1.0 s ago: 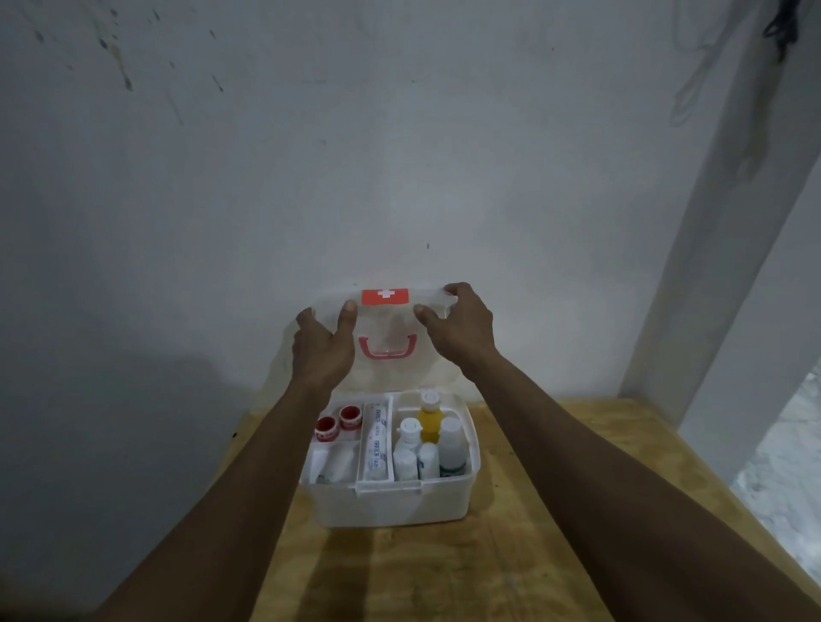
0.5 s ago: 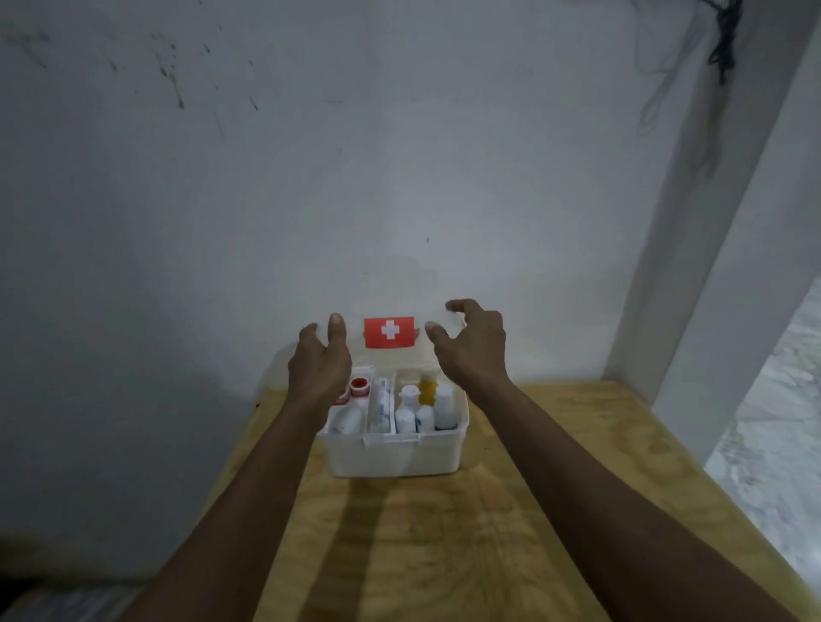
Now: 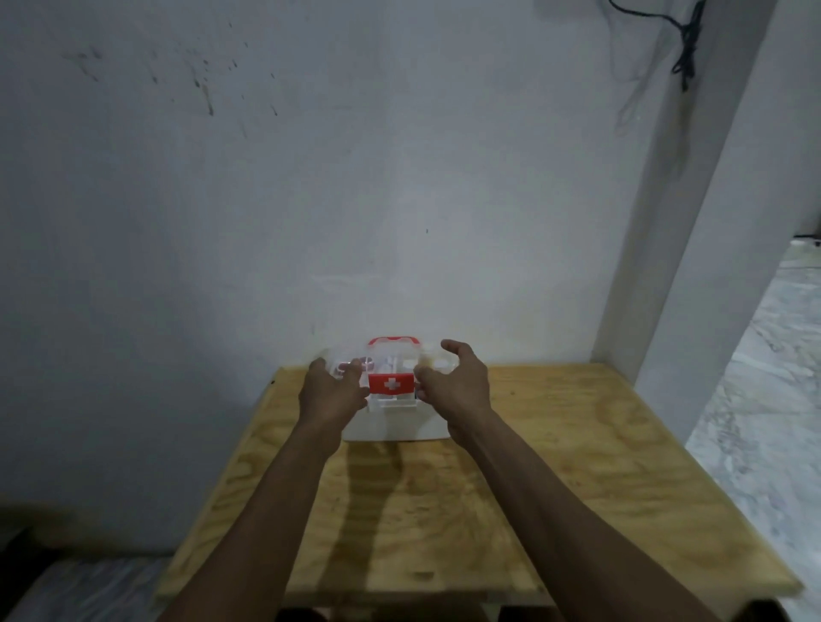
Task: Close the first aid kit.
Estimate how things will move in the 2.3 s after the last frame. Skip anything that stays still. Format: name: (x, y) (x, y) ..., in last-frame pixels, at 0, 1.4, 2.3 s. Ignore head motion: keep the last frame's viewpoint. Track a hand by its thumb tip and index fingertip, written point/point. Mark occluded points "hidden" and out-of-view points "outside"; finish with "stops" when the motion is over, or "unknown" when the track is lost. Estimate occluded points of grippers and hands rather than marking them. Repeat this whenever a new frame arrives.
left hand: (357, 361)/(327, 359) (388, 400)/(360, 361) (382, 363)/(364, 333)
right hand: (413, 372)/(436, 341) (402, 400)/(421, 365) (399, 360)/(424, 332)

